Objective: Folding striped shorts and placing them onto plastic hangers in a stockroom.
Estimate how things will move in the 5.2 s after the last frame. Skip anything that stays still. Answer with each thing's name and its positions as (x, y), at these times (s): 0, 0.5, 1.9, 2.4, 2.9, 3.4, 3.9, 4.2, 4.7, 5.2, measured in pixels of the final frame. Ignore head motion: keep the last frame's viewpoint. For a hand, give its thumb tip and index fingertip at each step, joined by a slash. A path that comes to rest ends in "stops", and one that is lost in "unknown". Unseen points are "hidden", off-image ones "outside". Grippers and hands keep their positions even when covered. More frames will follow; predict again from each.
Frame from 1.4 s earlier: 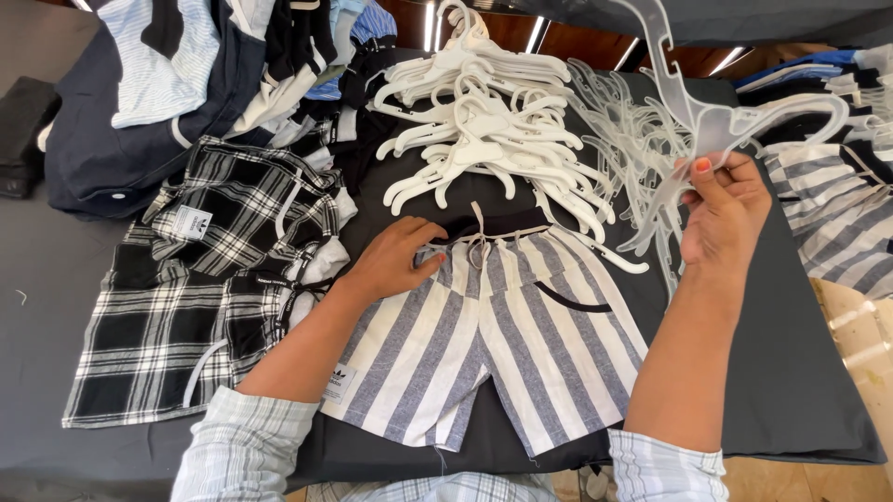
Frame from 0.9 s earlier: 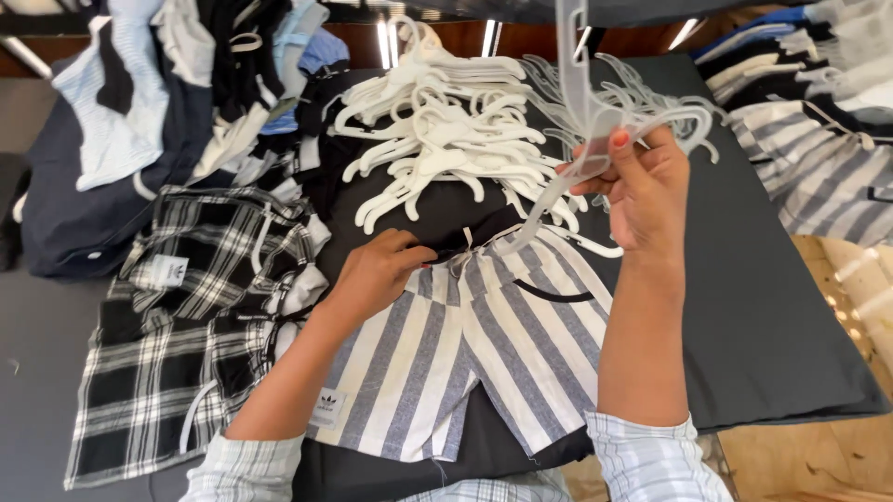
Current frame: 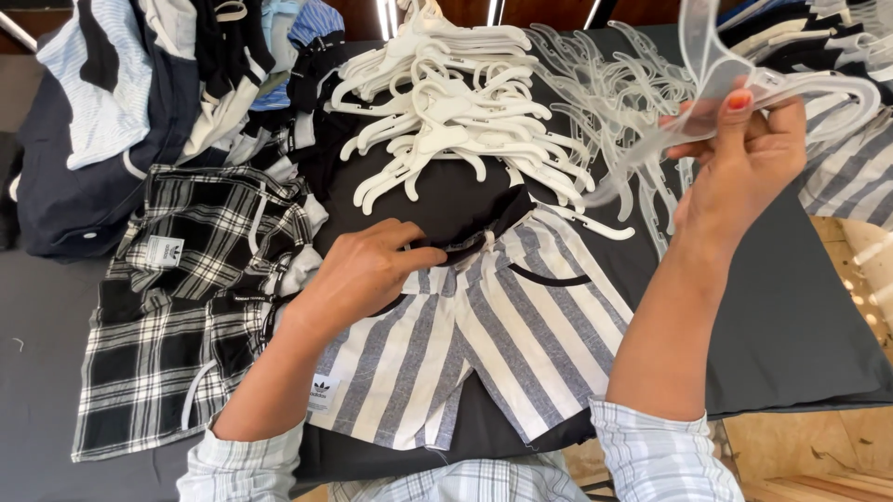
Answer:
grey and white striped shorts: (467, 323) (455, 319) (458, 333) (463, 334) (464, 328) (461, 325) (461, 316) (456, 315) (451, 313) (437, 281)
clear plastic hanger: (719, 91) (648, 124) hidden hidden hidden hidden hidden hidden hidden hidden
white plastic hanger: (446, 139) (446, 139) (670, 101) (573, 162) (525, 189) (558, 194) (548, 199) (515, 220) (492, 209) (413, 155)
left hand: (380, 260)/(436, 257) (406, 255)/(424, 273) (405, 259)/(434, 279) (416, 270)/(446, 292) (395, 251)/(426, 266) (409, 251)/(399, 248) (375, 240)/(377, 243) (394, 237)/(387, 240) (428, 259)/(434, 230) (358, 216)/(345, 159)
right hand: (741, 85)/(729, 96) (600, 145)/(606, 131) (668, 109)/(663, 107) (597, 156)/(592, 148) (527, 191)/(528, 180) (562, 197)/(569, 190) (577, 195)/(567, 199) (542, 223)/(547, 236) (494, 205)/(509, 197) (564, 217)/(555, 176)

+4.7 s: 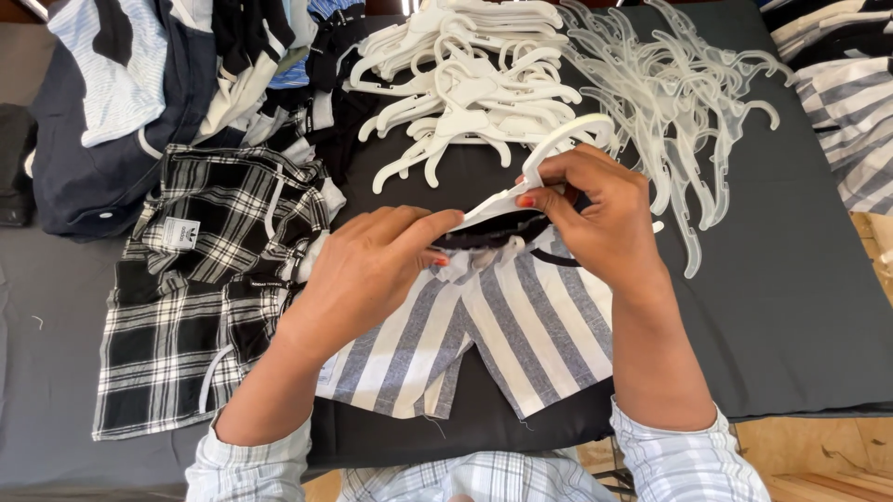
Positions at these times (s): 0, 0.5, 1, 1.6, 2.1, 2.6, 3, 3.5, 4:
grey and white striped shorts: (467, 307) (454, 273) (452, 268) (464, 256) (462, 253) (500, 215) (520, 196) (538, 174) (548, 171)
white plastic hanger: (516, 201) (437, 140) (462, 159) (447, 151) (484, 166) (565, 96) (611, 54) (685, 22) (685, 24)
left hand: (445, 251)/(453, 220) (376, 204)/(364, 144) (397, 209)/(387, 159) (394, 215)/(377, 202) (408, 214)/(395, 190) (386, 205)/(386, 177) (385, 223)/(382, 160) (363, 217)/(373, 196) (363, 233)/(376, 213)
right hand: (516, 196)/(532, 188) (589, 211)/(582, 168) (549, 196)/(550, 179) (578, 193)/(591, 151) (564, 183)/(557, 141) (637, 129)/(651, 130) (675, 111)/(683, 120) (734, 91)/(749, 119) (741, 94)/(756, 126)

